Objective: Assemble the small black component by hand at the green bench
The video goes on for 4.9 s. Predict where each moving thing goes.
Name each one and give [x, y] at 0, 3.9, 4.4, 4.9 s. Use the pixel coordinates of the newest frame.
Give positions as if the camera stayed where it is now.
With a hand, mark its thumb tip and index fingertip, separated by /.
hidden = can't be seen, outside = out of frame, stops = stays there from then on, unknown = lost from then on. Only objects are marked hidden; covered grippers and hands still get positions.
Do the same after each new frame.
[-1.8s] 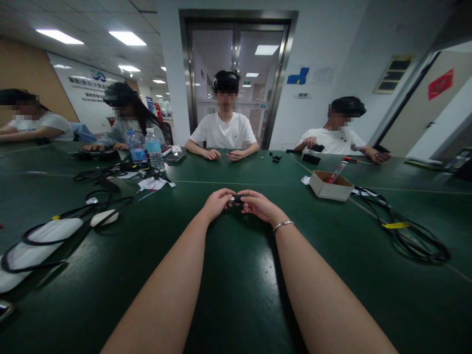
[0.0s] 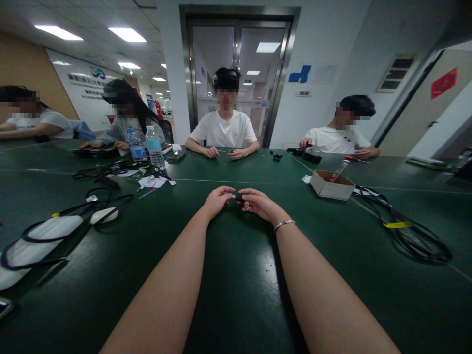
left hand: [232, 195]/[235, 192] [154, 196]/[156, 186] [227, 188]/[226, 193] [233, 194]/[232, 190]
right hand: [241, 198]/[239, 192] [226, 202]/[228, 198] stops

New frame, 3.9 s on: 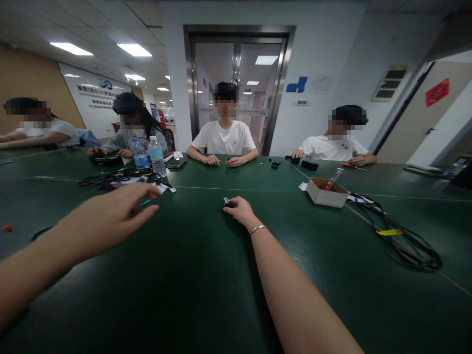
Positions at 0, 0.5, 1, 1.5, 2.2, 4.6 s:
left hand: [155, 204]/[157, 194] [225, 195]/[224, 200] [230, 201]/[230, 197] [229, 199]/[228, 195] [227, 200]/[229, 197] [241, 195]/[245, 195]

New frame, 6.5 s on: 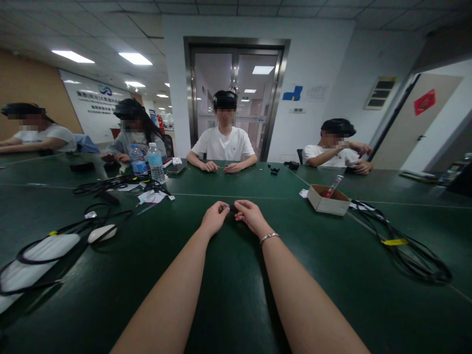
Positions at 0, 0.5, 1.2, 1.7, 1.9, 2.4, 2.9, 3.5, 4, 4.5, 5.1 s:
left hand: [228, 209]/[228, 207] [227, 207]/[227, 208] [226, 203]/[227, 211] [226, 202]/[226, 211] [226, 201]/[226, 211] [226, 202]/[226, 212] [225, 199]/[225, 214] [225, 201]/[229, 214] [228, 204]/[229, 216] [226, 201]/[227, 219] [220, 200]/[224, 217]

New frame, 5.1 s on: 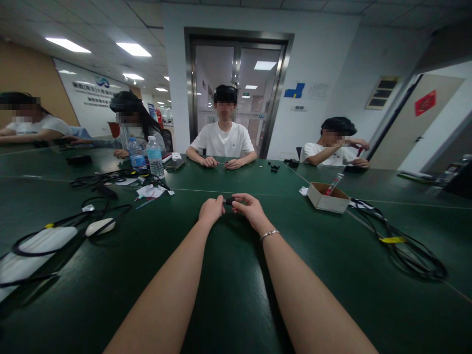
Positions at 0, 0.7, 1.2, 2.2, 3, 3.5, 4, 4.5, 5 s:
left hand: [221, 196]/[224, 213] [227, 201]/[228, 200] [226, 198]/[225, 206] [222, 196]/[223, 210] [224, 196]/[223, 209] [229, 202]/[227, 206] [232, 205]/[230, 203] [231, 203]/[229, 209] [230, 203]/[229, 205]

